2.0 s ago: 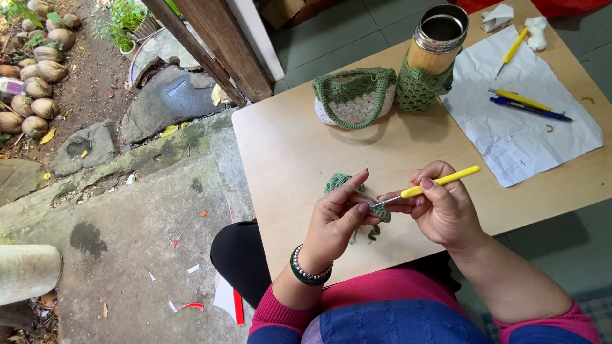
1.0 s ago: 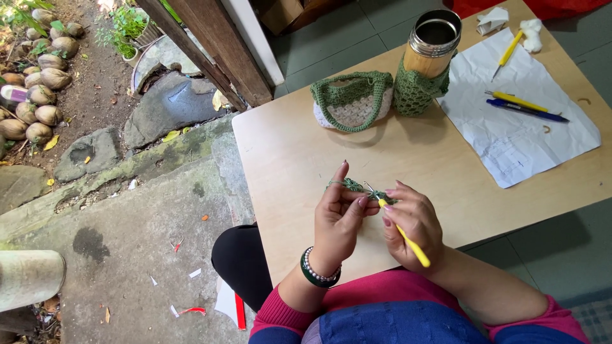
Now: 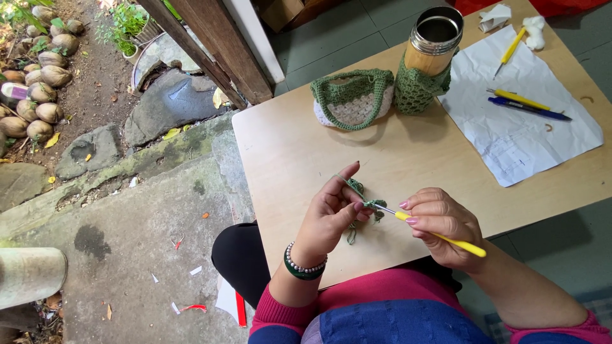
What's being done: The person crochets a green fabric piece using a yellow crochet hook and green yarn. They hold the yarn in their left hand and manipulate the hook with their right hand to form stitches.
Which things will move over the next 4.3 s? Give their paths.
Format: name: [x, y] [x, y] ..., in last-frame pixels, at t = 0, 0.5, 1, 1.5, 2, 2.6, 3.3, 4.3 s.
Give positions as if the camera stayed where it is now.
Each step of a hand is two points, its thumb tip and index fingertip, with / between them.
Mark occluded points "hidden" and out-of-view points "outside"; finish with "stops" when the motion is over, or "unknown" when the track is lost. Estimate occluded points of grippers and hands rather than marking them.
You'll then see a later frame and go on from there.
yellow crochet hook: [427, 229] [423, 196] [411, 192] [401, 193] [402, 201] [425, 222] [417, 201] [430, 196]
small green crochet piece: [375, 207] [366, 204] [366, 200] [368, 192] [366, 197] [365, 223] [376, 211] [371, 210]
left hand: [360, 204]/[355, 167] [368, 210]/[355, 163] [373, 208]/[354, 166] [365, 199]/[335, 164] [366, 206]/[325, 165] [363, 228]/[354, 171] [376, 214]/[361, 174] [364, 213]/[353, 176]
right hand: [412, 234]/[406, 225] [421, 193]/[412, 193] [409, 186]/[401, 186] [401, 188]/[394, 187] [407, 203]/[400, 194] [417, 230]/[409, 222] [408, 196]/[408, 199] [425, 192]/[427, 191]

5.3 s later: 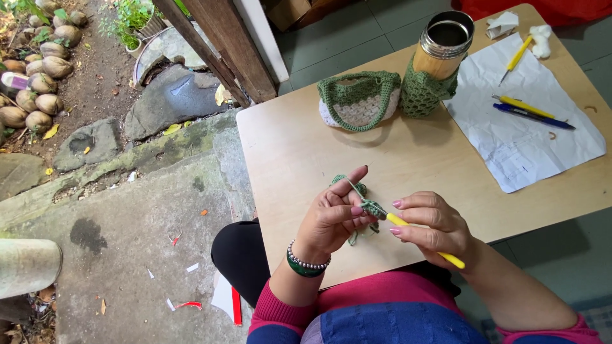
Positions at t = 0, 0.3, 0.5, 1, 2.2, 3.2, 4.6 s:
yellow crochet hook: [417, 234] [422, 236] [428, 230] [415, 199] [407, 202] [428, 209] [426, 197]
small green crochet piece: [373, 209] [370, 206] [370, 205] [370, 209] [376, 197] [383, 222] [371, 212]
left hand: [361, 212]/[363, 171] [362, 207]/[355, 166] [361, 205]/[353, 166] [380, 217]/[372, 177] [374, 203]/[336, 163] [386, 225]/[379, 178] [365, 207]/[356, 173]
right hand: [401, 239]/[393, 234] [407, 241]/[398, 233] [415, 235]/[404, 226] [414, 191]/[403, 193] [410, 205]/[403, 196] [428, 204]/[415, 210] [424, 193]/[419, 194]

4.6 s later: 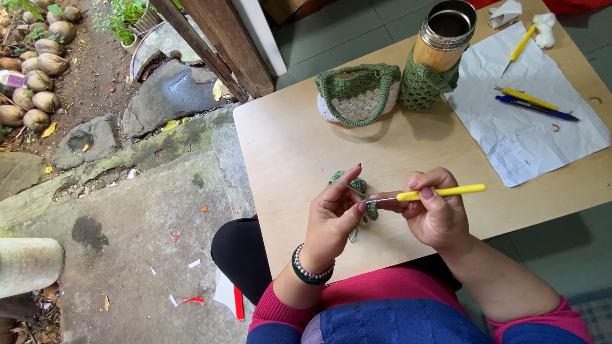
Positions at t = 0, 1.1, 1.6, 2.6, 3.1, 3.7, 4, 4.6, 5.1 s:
yellow crochet hook: [427, 193] [429, 224] [435, 208] [428, 215] [422, 219] [423, 245] [420, 250] [417, 251] [411, 252]
small green crochet piece: [371, 209] [371, 199] [376, 203] [366, 194] [363, 194] [364, 204] stops
left hand: [365, 204]/[355, 169] [366, 200]/[346, 169] [367, 198]/[344, 161] [362, 195]/[348, 177] [359, 196]/[348, 182] [359, 208]/[363, 211] [359, 209]/[364, 212] [361, 208]/[363, 202] [363, 205]/[362, 195]
right hand: [425, 189]/[420, 189] [412, 217]/[404, 210] [431, 204]/[422, 203] [416, 206]/[407, 203] [404, 210]/[400, 206] [392, 231]/[407, 231] [390, 235]/[405, 235] [386, 234]/[401, 237] [382, 232]/[396, 236]

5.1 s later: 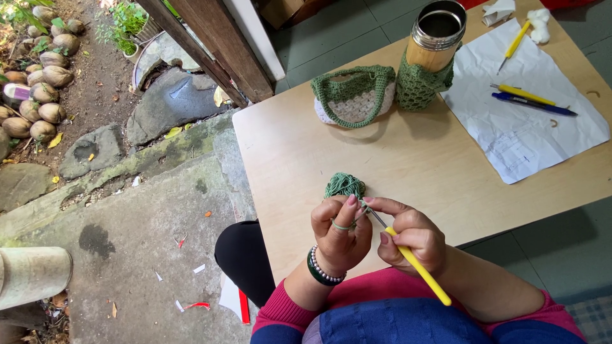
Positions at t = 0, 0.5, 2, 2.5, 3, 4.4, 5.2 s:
yellow crochet hook: [407, 253] [402, 258] [408, 207] [389, 214] [386, 216] [396, 190] [386, 194]
small green crochet piece: [363, 207] [362, 210] [382, 209] [368, 202] [360, 206] [368, 211] [363, 187]
left hand: [358, 208]/[356, 198] [360, 210]/[346, 198] [372, 197]/[347, 161] [366, 194]/[334, 159] [361, 202]/[345, 160] [372, 206]/[356, 163] [367, 191]/[333, 172]
right hand: [378, 234]/[391, 238] [374, 238]/[387, 242] [396, 203]/[389, 193] [382, 210]/[378, 198] [375, 222]/[372, 212] [398, 182]/[389, 183] [392, 191]/[381, 186]

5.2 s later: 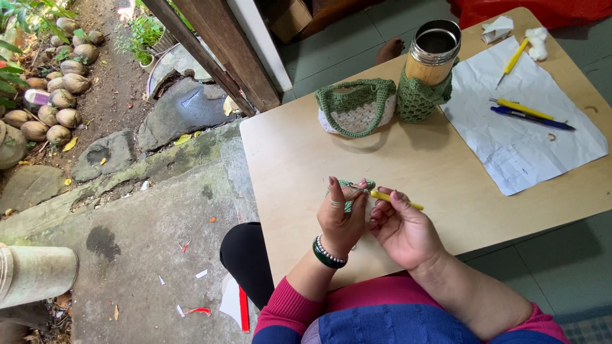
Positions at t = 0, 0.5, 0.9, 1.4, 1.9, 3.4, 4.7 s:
yellow crochet hook: [387, 198] [414, 207] [425, 213] [397, 206] [387, 200] [400, 189] [402, 191]
small green crochet piece: [364, 188] [372, 212] [365, 227] [365, 220] [362, 198] [361, 207] [349, 207]
left hand: [369, 193]/[335, 173] [365, 206]/[329, 162] [364, 222]/[352, 168] [369, 210]/[354, 166] [356, 205]/[341, 166] [367, 210]/[341, 162] [358, 208]/[343, 165]
right hand: [393, 195]/[382, 190] [410, 215]/[404, 201] [423, 219]/[412, 212] [401, 204]/[388, 201] [388, 197]/[379, 193] [390, 185]/[393, 185] [402, 185]/[405, 185]

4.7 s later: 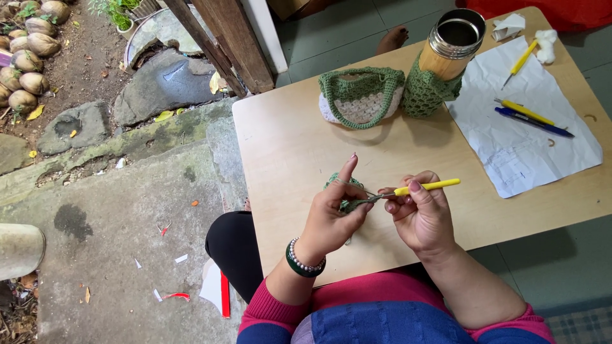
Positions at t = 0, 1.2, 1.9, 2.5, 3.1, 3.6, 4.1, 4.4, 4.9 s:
yellow crochet hook: [411, 189] [431, 200] [436, 211] [422, 228] [413, 229] [428, 228] [414, 196] [410, 199] [418, 201]
small green crochet piece: [358, 204] [360, 206] [363, 203] [368, 202] [366, 215] [357, 209] [361, 203] [356, 209] [357, 207]
left hand: [367, 204]/[354, 159] [369, 210]/[359, 161] [369, 204]/[355, 160] [374, 207]/[352, 164] [368, 219]/[359, 163] [364, 208]/[347, 156] [373, 206]/[351, 156] [376, 210]/[359, 157] [376, 204]/[355, 160]
right hand: [413, 183]/[415, 183] [429, 196]/[432, 194] [427, 207]/[431, 205] [409, 219]/[413, 213] [395, 231]/[395, 223] [418, 232]/[414, 226] [413, 193]/[408, 191] [406, 196]/[402, 193] [411, 197]/[412, 196]

